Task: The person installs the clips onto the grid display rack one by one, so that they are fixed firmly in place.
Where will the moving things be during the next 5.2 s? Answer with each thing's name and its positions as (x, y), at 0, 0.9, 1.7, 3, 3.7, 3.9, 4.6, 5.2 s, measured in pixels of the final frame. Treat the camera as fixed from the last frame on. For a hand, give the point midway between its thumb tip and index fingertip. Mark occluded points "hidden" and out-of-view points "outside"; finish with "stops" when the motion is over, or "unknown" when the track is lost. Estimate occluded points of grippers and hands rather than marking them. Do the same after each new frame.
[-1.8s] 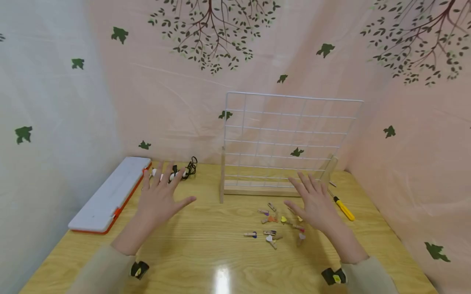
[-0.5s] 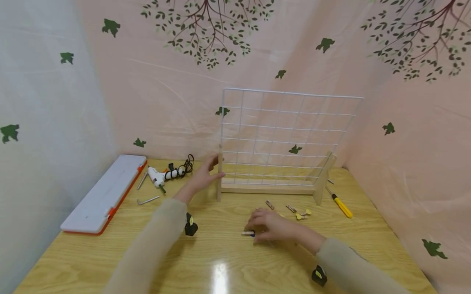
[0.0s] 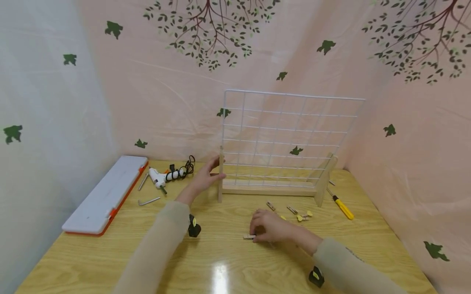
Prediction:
dark blue heart clip: (250, 237) (300, 182) (344, 154) (339, 155) stops
yellow heart clip: (286, 220) (286, 220) (286, 220) (286, 220) (282, 220) (282, 220) (288, 211) (305, 175)
right hand: (252, 238) (303, 178) (350, 153) (299, 192) (281, 222) (280, 220) (286, 208) (309, 179)

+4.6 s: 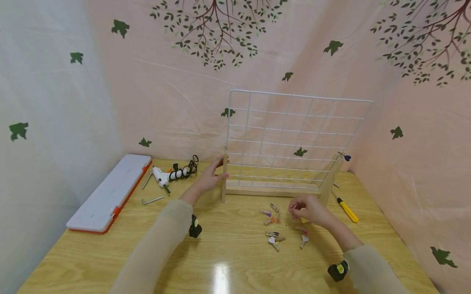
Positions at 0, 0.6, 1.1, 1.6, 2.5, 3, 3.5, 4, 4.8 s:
yellow heart clip: (292, 212) (310, 177) (354, 151) (351, 146) stops
pale blue heart clip: (296, 213) (296, 213) (296, 213) (296, 213) (296, 213) (296, 213) (295, 213) (309, 191) (362, 139)
right hand: (290, 210) (314, 181) (360, 152) (358, 146) (314, 186) (298, 210) (296, 212) (308, 192) (373, 139)

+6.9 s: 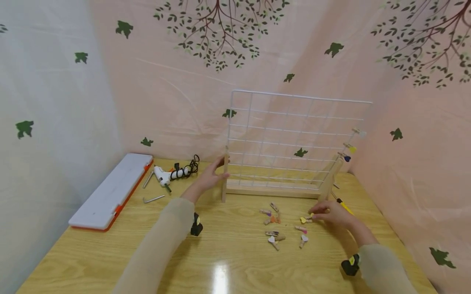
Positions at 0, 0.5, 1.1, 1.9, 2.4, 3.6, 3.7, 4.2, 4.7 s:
yellow heart clip: (311, 216) (311, 216) (328, 184) (372, 125) (369, 117) stops
right hand: (312, 214) (313, 216) (330, 183) (381, 124) (377, 116) (318, 179) (312, 189) (302, 217) (302, 219)

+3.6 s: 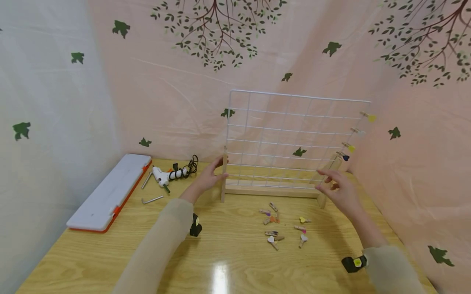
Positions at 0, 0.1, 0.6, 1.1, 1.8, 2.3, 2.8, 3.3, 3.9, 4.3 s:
yellow heart clip: (305, 220) (305, 220) (305, 220) (302, 219) (315, 186) (351, 125) (364, 98) stops
right hand: (317, 179) (311, 188) (301, 216) (301, 218) (316, 183) (356, 121) (370, 90) (365, 93) (350, 108) (296, 173)

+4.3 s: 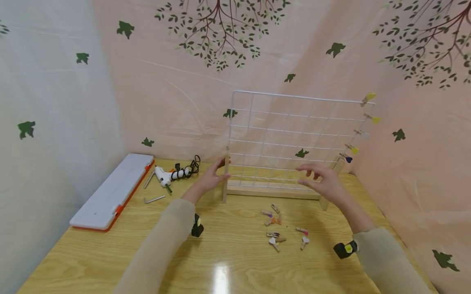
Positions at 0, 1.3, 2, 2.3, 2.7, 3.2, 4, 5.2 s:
orange heart clip: (272, 220) (270, 221) (309, 159) (332, 123) (349, 96) (346, 98) stops
right hand: (299, 175) (273, 219) (310, 158) (335, 118) (353, 88) (348, 91) (308, 139) (268, 216)

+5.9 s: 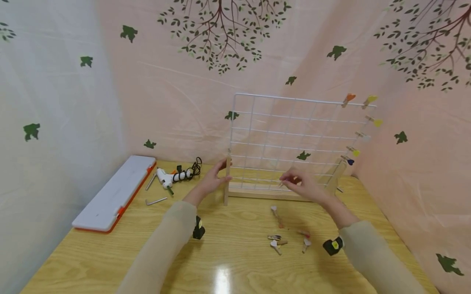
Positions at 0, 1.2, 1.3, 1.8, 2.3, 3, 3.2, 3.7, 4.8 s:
purple heart clip: (282, 183) (328, 96) stops
pale pink heart clip: (274, 211) (274, 211) (274, 211) (274, 211) (274, 211) (274, 211) (274, 211) (273, 210) (288, 157)
right hand: (282, 181) (333, 90) (332, 92) (328, 94) (322, 95) (275, 194) (275, 202) (271, 209) (286, 155)

